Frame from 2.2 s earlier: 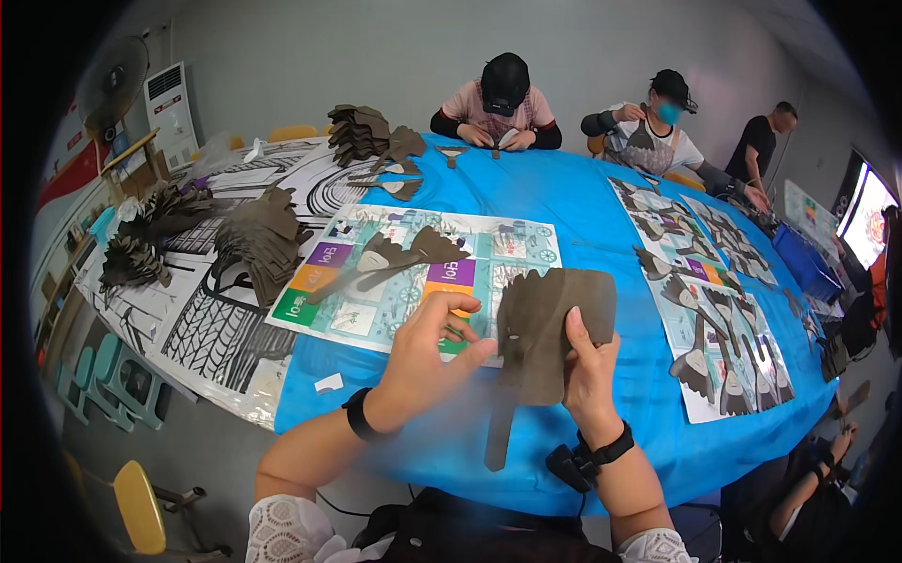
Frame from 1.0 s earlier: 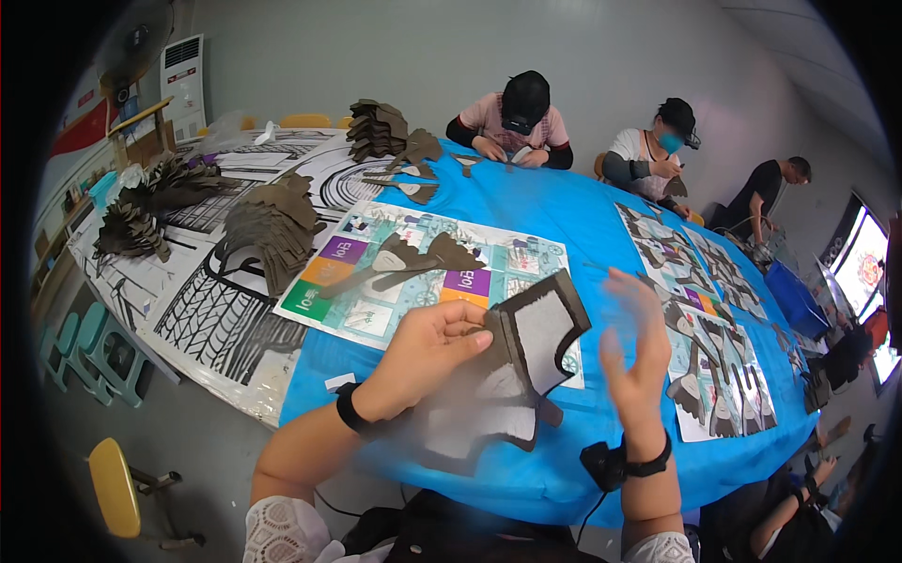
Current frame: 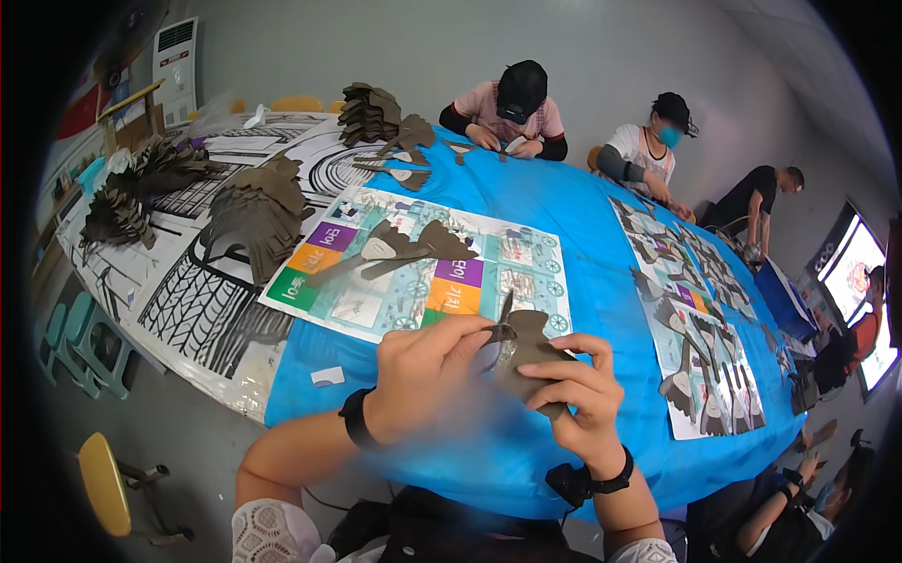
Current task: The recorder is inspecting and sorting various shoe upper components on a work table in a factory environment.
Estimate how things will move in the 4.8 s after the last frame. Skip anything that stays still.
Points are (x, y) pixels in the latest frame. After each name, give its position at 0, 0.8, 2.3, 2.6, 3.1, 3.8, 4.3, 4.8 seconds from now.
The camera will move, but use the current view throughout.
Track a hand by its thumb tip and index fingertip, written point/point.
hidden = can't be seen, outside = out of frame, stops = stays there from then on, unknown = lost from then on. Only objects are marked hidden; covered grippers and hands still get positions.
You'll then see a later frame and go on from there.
olive-brown shoe upper with grey lining: (524, 363) (535, 391) (558, 417) (551, 417) (541, 416) (546, 415) stops
left hand: (482, 335)/(482, 324) (498, 388)/(511, 375) (494, 441)/(523, 426) (486, 452)/(518, 438) (477, 457)/(508, 451) (479, 464)/(507, 453) (479, 461)/(509, 454) (487, 456)/(514, 454)
right hand: (548, 402)/(531, 399) (560, 413)/(518, 422) (545, 429)/(530, 428) (538, 430)/(526, 429) (513, 442)/(516, 424) (535, 435)/(516, 438) stops

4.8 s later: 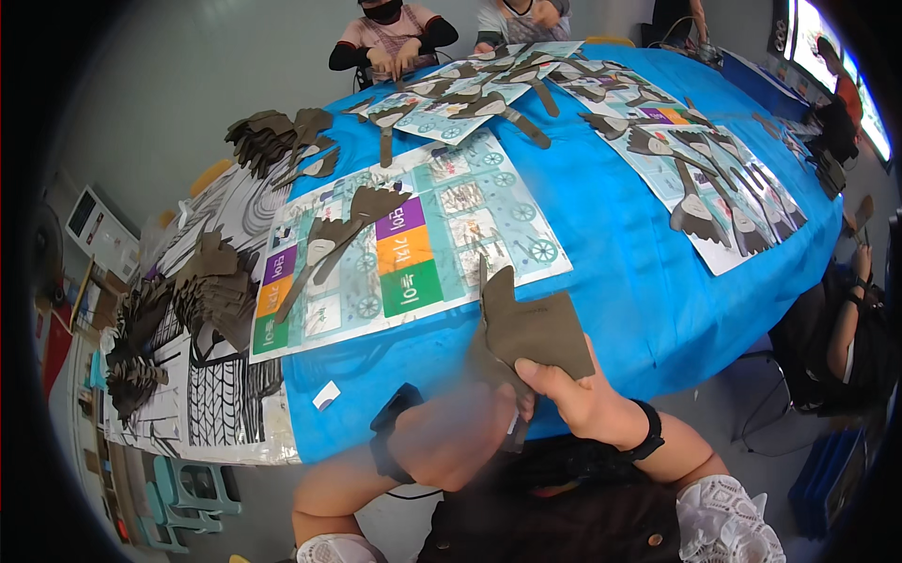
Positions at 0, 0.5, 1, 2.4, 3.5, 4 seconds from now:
olive-brown shoe upper with grey lining: (528, 335) (546, 342) (562, 352) (460, 336) (475, 357) (478, 367)
left hand: (482, 404)/(505, 392) (493, 409)/(507, 401) (512, 398)/(515, 368) (410, 297)/(411, 291) (441, 321)/(442, 319) (453, 337)/(443, 314)
right hand: (518, 362)/(506, 372) (524, 387)/(522, 382) (536, 395)/(524, 378) (539, 289)/(549, 249) (499, 343)/(541, 335) (516, 339)/(514, 320)

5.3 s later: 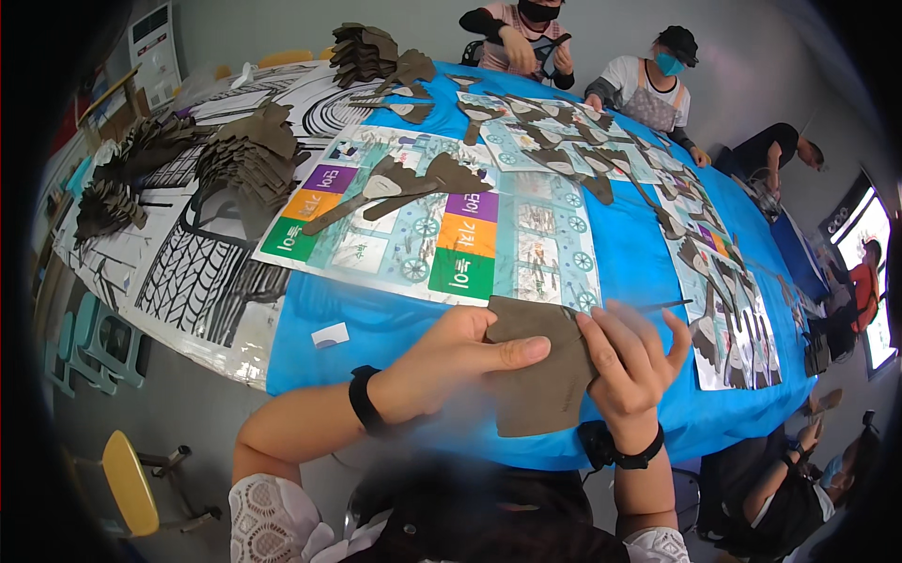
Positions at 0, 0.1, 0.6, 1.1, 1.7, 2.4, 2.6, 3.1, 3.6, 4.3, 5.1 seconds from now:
olive-brown shoe upper with grey lining: (540, 366) (534, 366) (542, 367) (545, 354) (570, 355) (592, 369) (624, 355) (615, 272) (605, 265) (790, 212) hidden
colourful printed poster sheet: (440, 225) (440, 225) (440, 225) (440, 225) (440, 225) (440, 225) (440, 225) (440, 225) (460, 222) (729, 269) (772, 106)
pair of brown heel pieces with straps: (402, 186) (402, 186) (402, 186) (402, 186) (402, 186) (402, 184) (403, 185) (393, 183) (415, 186) (337, 150) (312, 210)
left hand: (540, 349)/(551, 336) (542, 358)/(550, 328) (538, 369)/(551, 334) (527, 359)/(537, 321) (538, 367)/(541, 364) (367, 220)/(354, 211) (373, 220)/(362, 218) (351, 209)/(350, 195) (371, 176)/(372, 173) (273, 106)/(281, 98) (253, 207)/(258, 199)
right hand: (601, 333)/(586, 316) (597, 338)/(579, 321) (606, 334)/(587, 320) (612, 348)/(610, 325) (579, 373)/(559, 344) (600, 394)/(592, 358) (621, 390)/(614, 349) (636, 263)/(612, 261) (610, 272)/(601, 264) unknown

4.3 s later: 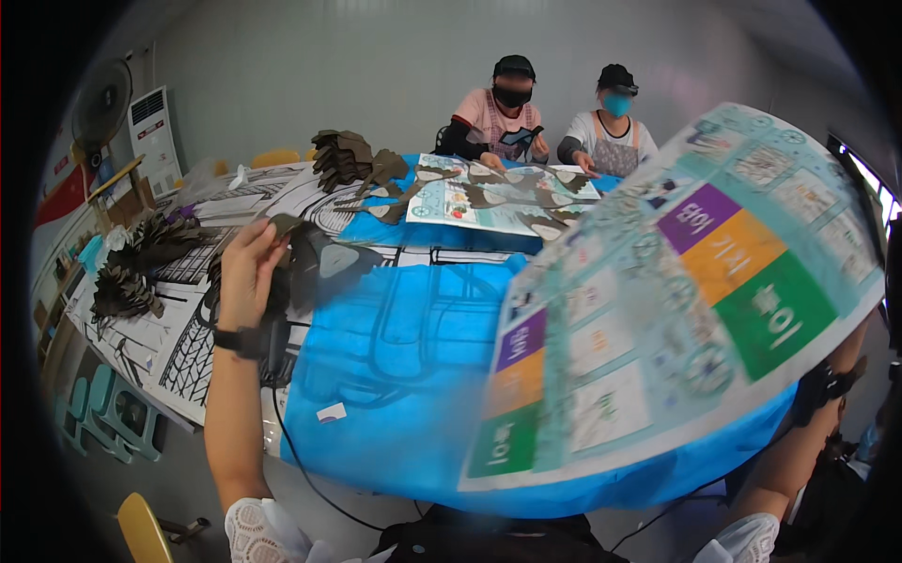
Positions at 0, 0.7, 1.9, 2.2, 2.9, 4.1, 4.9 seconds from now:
olive-brown shoe upper with grey lining: (737, 221) (834, 134) (615, 257) (609, 241) (527, 168) (562, 418) (557, 421)
colourful printed poster sheet: (669, 303) (706, 121) (658, 152) (658, 152) hidden hidden hidden
pair of brown heel pieces with straps: (321, 260) (308, 311) (305, 317) (305, 318) (307, 319) (313, 294) (354, 284)
single brown heel piece with strap: hidden (560, 299) (560, 299) (560, 291) (461, 214) (455, 248) (455, 248)
left hand: (266, 227)/(271, 219) (260, 309)/(263, 302) (256, 320)/(255, 312) (252, 320)/(252, 314) (259, 321)/(255, 319) (288, 243)/(292, 237) (393, 322)/(394, 332)
right hand: (872, 267)/(865, 244) (846, 138)/(838, 121) (625, 249)/(602, 261) (623, 244)/(593, 247) (536, 165)/(505, 161) (567, 440)/(560, 413) (552, 447)/(546, 424)

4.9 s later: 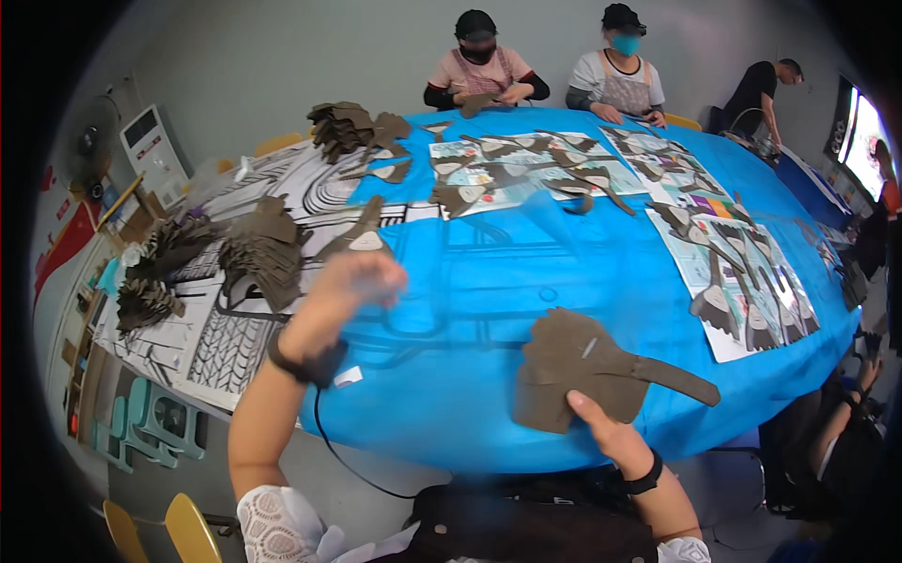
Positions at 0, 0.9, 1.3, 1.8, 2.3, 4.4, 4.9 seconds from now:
olive-brown shoe upper with grey lining: (578, 369) (565, 405) (576, 418) (586, 404) (588, 415) (563, 406) (550, 408)
left hand: (394, 277)/(398, 287) (516, 373)/(541, 390) (529, 374)/(552, 393) (539, 405)/(528, 367) (547, 407)/(546, 401) (540, 410)/(555, 395) (543, 429)/(544, 422)
right hand: (573, 398)/(567, 372) (567, 410)/(551, 387) (580, 432)/(549, 384) (592, 419)/(579, 391) (579, 426)/(560, 390) (596, 422)/(573, 424) (594, 427)/(576, 411)

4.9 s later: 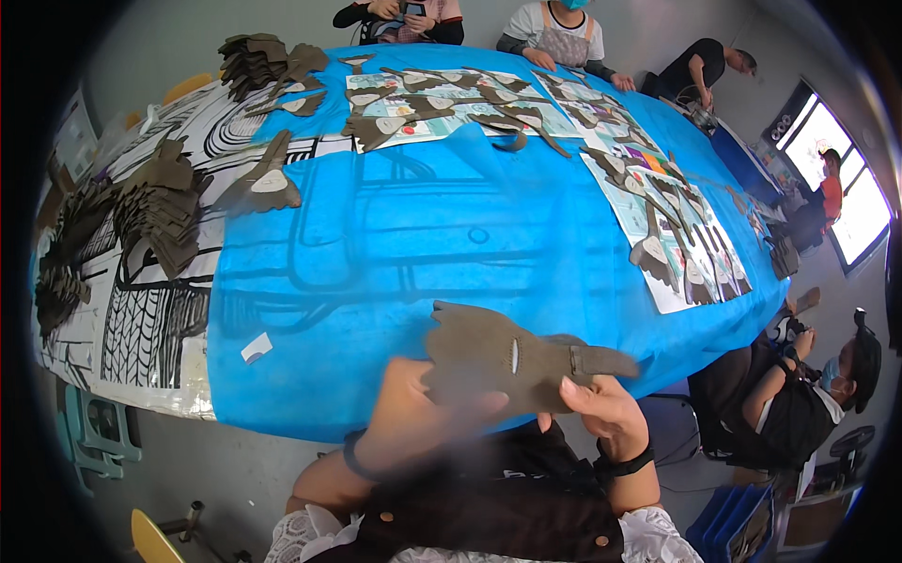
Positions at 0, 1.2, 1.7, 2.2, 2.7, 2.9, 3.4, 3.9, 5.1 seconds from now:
olive-brown shoe upper with grey lining: (500, 369) (515, 349) (513, 352) (510, 356) (513, 351) (514, 351) (501, 350) (489, 377) (487, 402)
left hand: (498, 396)/(495, 386) (483, 376)/(473, 368) (476, 368)/(458, 379) (463, 356)/(452, 388) (410, 337)/(482, 356) (412, 338)/(482, 356) (458, 356)/(459, 339) (469, 369)/(469, 350) (469, 359)/(471, 370)
right hand: (555, 389)/(527, 369) (560, 347)/(541, 344) (555, 362)/(533, 357) (554, 363)/(533, 357) (564, 352)/(542, 351) (566, 353)/(542, 352) (552, 415)/(517, 412) (514, 350)/(500, 327) (515, 365)/(510, 360)

